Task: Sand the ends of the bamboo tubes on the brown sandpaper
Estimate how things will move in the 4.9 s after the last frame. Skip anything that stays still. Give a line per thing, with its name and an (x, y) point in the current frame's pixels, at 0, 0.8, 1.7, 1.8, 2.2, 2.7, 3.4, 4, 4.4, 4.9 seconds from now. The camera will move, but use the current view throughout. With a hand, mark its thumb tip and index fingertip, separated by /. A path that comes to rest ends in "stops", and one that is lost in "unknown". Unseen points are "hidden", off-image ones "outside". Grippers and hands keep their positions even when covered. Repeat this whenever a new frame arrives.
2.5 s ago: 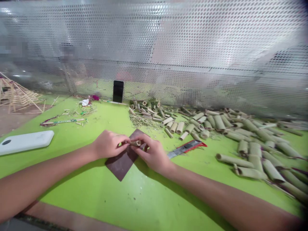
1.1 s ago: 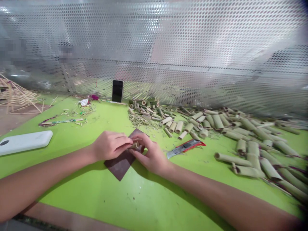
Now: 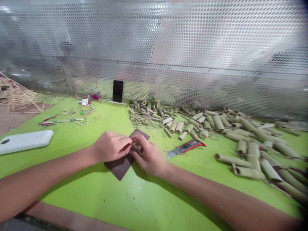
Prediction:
short bamboo tube: (135, 146) (132, 147) (130, 150) (126, 150) (128, 155) (132, 162) (130, 157) (130, 157) (130, 156) (132, 155)
red utility knife: (187, 148) (187, 148) (201, 165) (201, 165) (201, 169) (143, 160) (138, 153) (137, 154) (137, 152) (139, 159)
left hand: (130, 144)/(129, 145) (130, 140)/(130, 143) (130, 143)/(131, 148) (130, 142)/(129, 148) (134, 147)/(130, 152) (141, 153)/(133, 156) (138, 146)/(135, 152) (137, 151)/(134, 153) (137, 148)/(132, 152) (139, 147)/(135, 154)
right hand: (134, 151)/(131, 143) (134, 154)/(132, 138) (198, 158)/(193, 160) (200, 163)/(192, 160) (201, 167)/(201, 169) (148, 158)/(146, 160) (145, 154)/(144, 153) (143, 155)/(141, 153) (144, 153)/(142, 154) (146, 159)/(145, 160)

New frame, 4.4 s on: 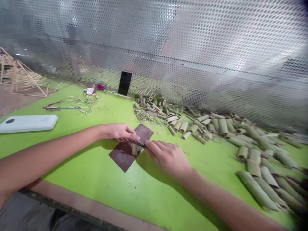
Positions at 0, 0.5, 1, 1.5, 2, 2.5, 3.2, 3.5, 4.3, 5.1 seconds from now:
red utility knife: (142, 145) (143, 152) (145, 147) (143, 144) (145, 144) (143, 151) (143, 149) (142, 151) (142, 149) (148, 150)
right hand: (148, 147)/(145, 147) (148, 153)/(147, 154) (149, 148)/(147, 148) (151, 146)/(147, 147) (148, 147)/(149, 149) (147, 153)/(149, 155) (143, 152)/(148, 152) (143, 154)/(146, 154) (141, 152)/(146, 154) (147, 152)/(151, 155)

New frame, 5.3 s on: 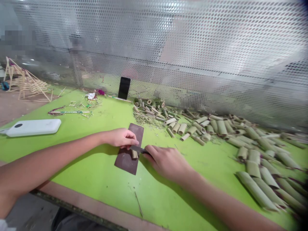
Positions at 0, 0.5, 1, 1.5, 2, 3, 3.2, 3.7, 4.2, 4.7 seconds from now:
short bamboo tube: (134, 153) (134, 153) (134, 154) (136, 158) (134, 156) (133, 155) (132, 156) (133, 156) (128, 151) (136, 153)
red utility knife: (143, 151) (141, 149) (141, 153) (144, 156) (147, 160) (149, 160) (143, 158) (145, 160) (148, 160) (147, 155)
left hand: (142, 146)/(133, 147) (141, 145)/(137, 149) (140, 147)/(136, 150) (139, 152)/(134, 152) (138, 151)/(133, 153) (137, 152)/(131, 152) (138, 152)/(131, 152) (138, 153)/(132, 153) (134, 147)/(128, 147) (142, 146)/(137, 151)
right hand: (145, 154)/(149, 157) (141, 152)/(147, 154) (142, 155)/(147, 158) (145, 158)/(150, 162) (147, 161)/(152, 165) (150, 162)/(154, 165) (143, 161)/(148, 164) (146, 163)/(151, 166) (148, 161)/(153, 164) (146, 156)/(150, 159)

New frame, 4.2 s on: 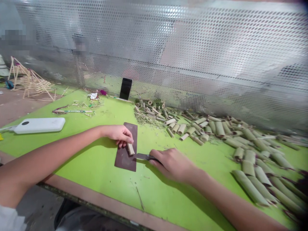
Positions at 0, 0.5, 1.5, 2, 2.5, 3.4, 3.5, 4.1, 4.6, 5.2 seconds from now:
short bamboo tube: (130, 149) (137, 151) (137, 155) (137, 155) (138, 157) (136, 152) stops
red utility knife: (149, 158) (148, 154) (143, 152) (145, 158) (144, 159) (140, 153) (141, 153) (143, 153) (148, 156) (143, 155)
left hand: (136, 145)/(129, 146) (144, 144)/(139, 149) (146, 149)/(133, 149) (146, 149)/(135, 150) (144, 152)/(138, 152) (142, 148)/(138, 148) (143, 146)/(137, 148) (143, 147)/(136, 149) stops
right hand: (149, 159)/(154, 162) (147, 155)/(151, 158) (146, 153)/(148, 157) (145, 158)/(151, 161) (144, 161)/(151, 163) (142, 156)/(147, 157) (142, 156)/(147, 157) (143, 155)/(148, 157) (148, 158)/(153, 161) (143, 157)/(149, 159)

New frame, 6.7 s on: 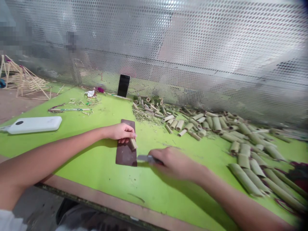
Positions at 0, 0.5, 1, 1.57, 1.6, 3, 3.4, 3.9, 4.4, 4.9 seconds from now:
short bamboo tube: (133, 143) (133, 142) (133, 143) (134, 146) (134, 146) (136, 149) (136, 148) (138, 147) (138, 149) (135, 147)
red utility knife: (152, 160) (140, 202) (173, 131) (150, 147) (150, 147) (142, 146) (142, 151) (141, 152) (142, 152) (140, 149)
left hand: (139, 137)/(131, 140) (139, 136)/(132, 139) (139, 136)/(132, 140) (140, 141)/(136, 144) (140, 141)/(136, 144) (149, 144)/(133, 142) (148, 143)/(133, 142) (140, 133)/(144, 136) (144, 142)/(141, 145) (144, 147)/(133, 145)
right hand: (153, 157)/(156, 163) (142, 208)/(143, 204) (174, 131)/(175, 133) (151, 148)/(153, 151) (150, 148)/(152, 151) (145, 148)/(147, 151) (143, 153)/(147, 156) (141, 155)/(146, 157) (142, 154)/(147, 156) (141, 151)/(146, 154)

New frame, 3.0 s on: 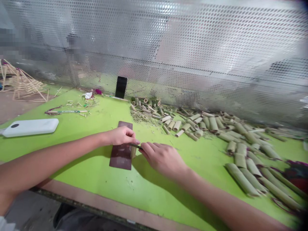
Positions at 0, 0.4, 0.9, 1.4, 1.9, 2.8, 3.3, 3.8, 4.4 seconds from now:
red utility knife: (140, 147) (140, 152) (138, 154) (139, 153) (137, 150) (139, 157) (140, 150) (139, 152) (140, 153)
left hand: (146, 145)/(130, 143) (145, 144)/(131, 143) (137, 134)/(142, 137) (141, 143)/(138, 146) (141, 148)/(131, 146) (136, 146)/(129, 145) (137, 144)/(133, 148) (136, 146)/(132, 149) (137, 147)/(131, 149)
right hand: (142, 150)/(145, 152) (140, 154)/(145, 157) (139, 156)/(144, 159) (140, 155)/(145, 157) (138, 152)/(143, 155) (140, 158)/(147, 160) (141, 151)/(146, 155) (139, 154)/(145, 157) (140, 155)/(146, 159)

